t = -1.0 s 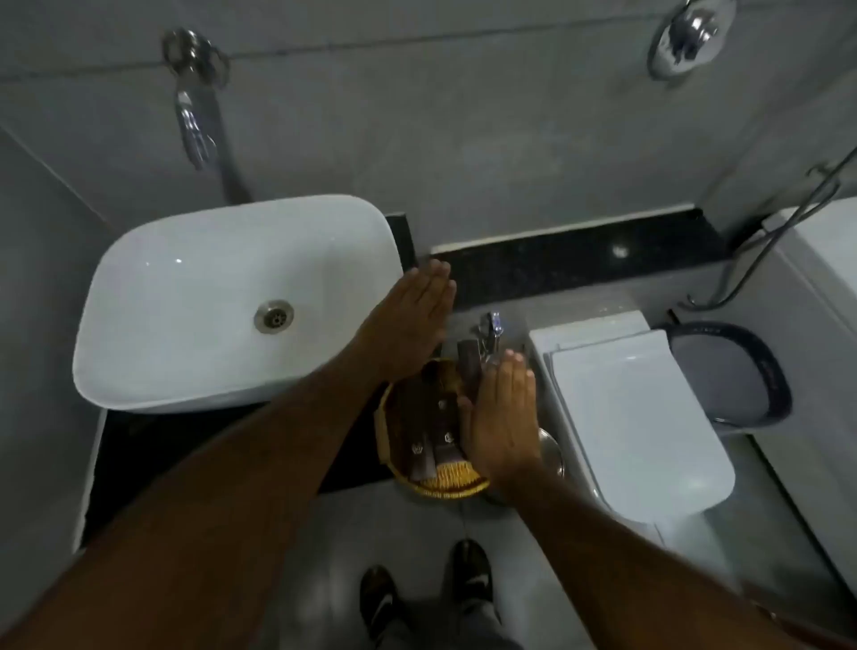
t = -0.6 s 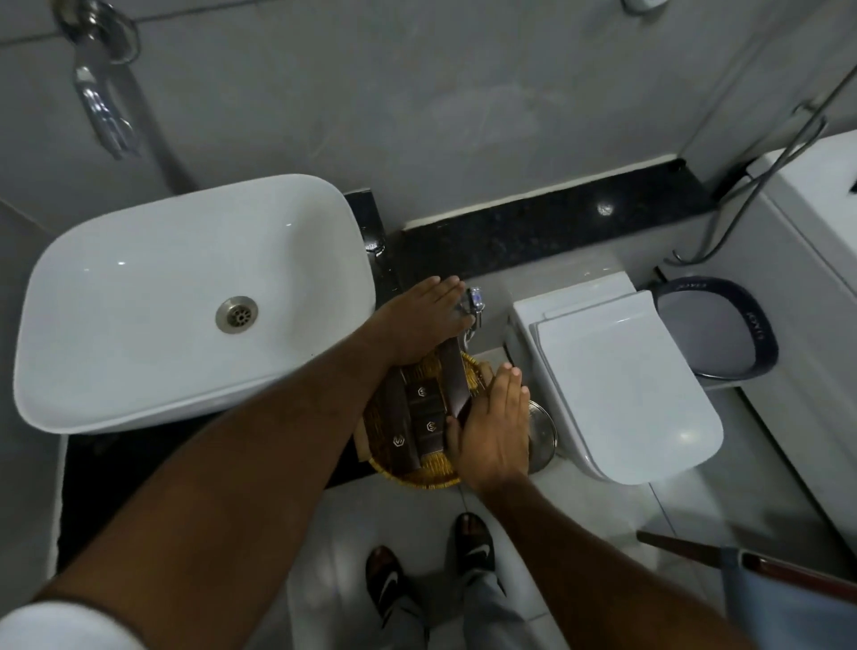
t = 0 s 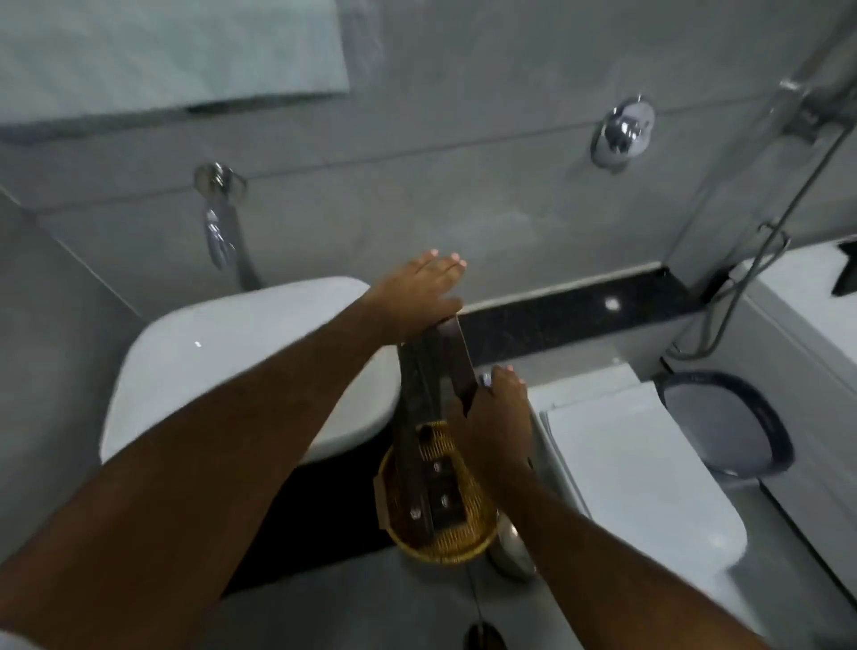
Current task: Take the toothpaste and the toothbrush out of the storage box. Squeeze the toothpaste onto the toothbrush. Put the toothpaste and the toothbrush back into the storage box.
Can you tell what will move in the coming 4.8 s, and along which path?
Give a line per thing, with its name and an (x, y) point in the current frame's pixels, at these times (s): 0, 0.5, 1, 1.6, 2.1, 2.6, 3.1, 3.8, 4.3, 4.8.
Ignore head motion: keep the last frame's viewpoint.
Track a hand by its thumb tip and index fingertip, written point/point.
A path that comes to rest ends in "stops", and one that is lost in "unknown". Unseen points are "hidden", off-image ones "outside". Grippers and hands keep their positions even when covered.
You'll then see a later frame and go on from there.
long dark brown cardboard box: (457, 360) (333, 40) (273, 21) (252, 43) (253, 91) (461, 154) (617, 526) (519, 528) stops
small red, white and blue toothpaste tube: hidden hidden hidden hidden (207, 200) (400, 297) (588, 502) (549, 534) (542, 466) (406, 460)
white toothbrush with blue bristles: hidden hidden hidden hidden hidden (405, 240) (577, 465) (541, 508) (546, 446) (431, 449)
left hand: (445, 301)/(449, 298) outside outside (121, 15)/(139, 33) (166, 154)/(222, 158) (412, 270)/(428, 283) (591, 504)/(597, 511) (549, 532)/(546, 533) (542, 461)/(542, 471) (411, 479)/(398, 475)
right hand: (453, 400)/(480, 388) (344, 124)/(385, 129) (291, 109)/(330, 89) outside outside (560, 85)/(517, 89) (653, 554)/(657, 561) (572, 553)/(566, 546) (568, 444)/(553, 412) (462, 455)/(455, 456)

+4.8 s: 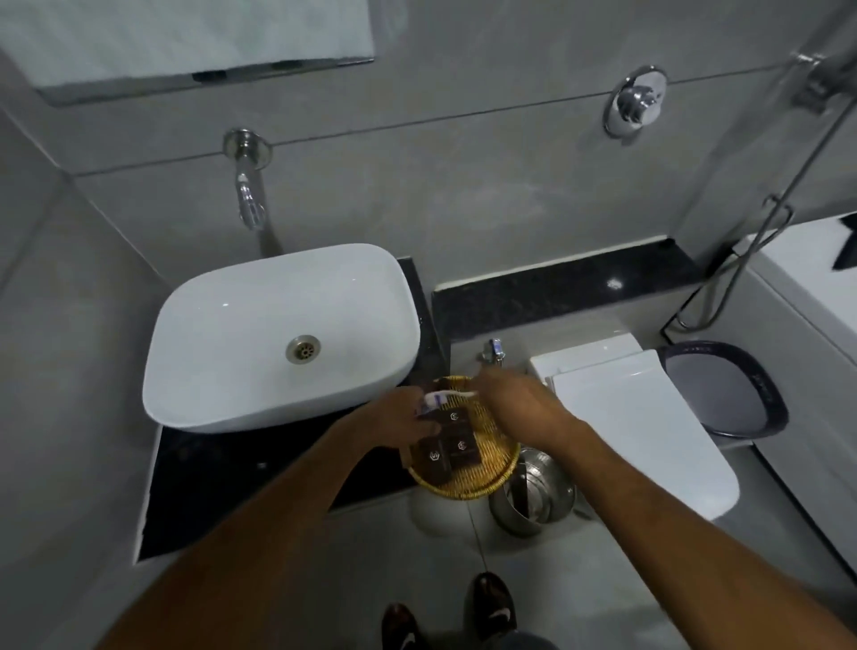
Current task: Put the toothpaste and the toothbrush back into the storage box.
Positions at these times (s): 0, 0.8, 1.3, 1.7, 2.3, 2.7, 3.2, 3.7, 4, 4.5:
small red, white and blue toothpaste tube: (428, 405) (430, 428) (429, 430) (429, 429) (429, 430) (431, 424) (460, 414) (486, 406) stops
white toothbrush with blue bristles: (453, 394) (465, 415) (459, 421) (466, 431) (471, 410) stops
left hand: (434, 422)/(422, 418) (434, 429)/(438, 434) (432, 433)/(436, 438) (430, 432)/(435, 435) (432, 432)/(438, 437) (433, 427)/(441, 428) (492, 429)/(494, 430) (453, 420)/(440, 393) (439, 440)/(426, 404) (438, 450)/(417, 401)
right hand: (481, 400)/(475, 401) (477, 390)/(479, 395) (461, 413)/(465, 413) (461, 411)/(465, 410) (467, 400)/(475, 392) (484, 391)/(482, 389) (500, 422)/(492, 422) (483, 417)/(495, 414) (485, 419)/(490, 414) (483, 447)/(491, 437)

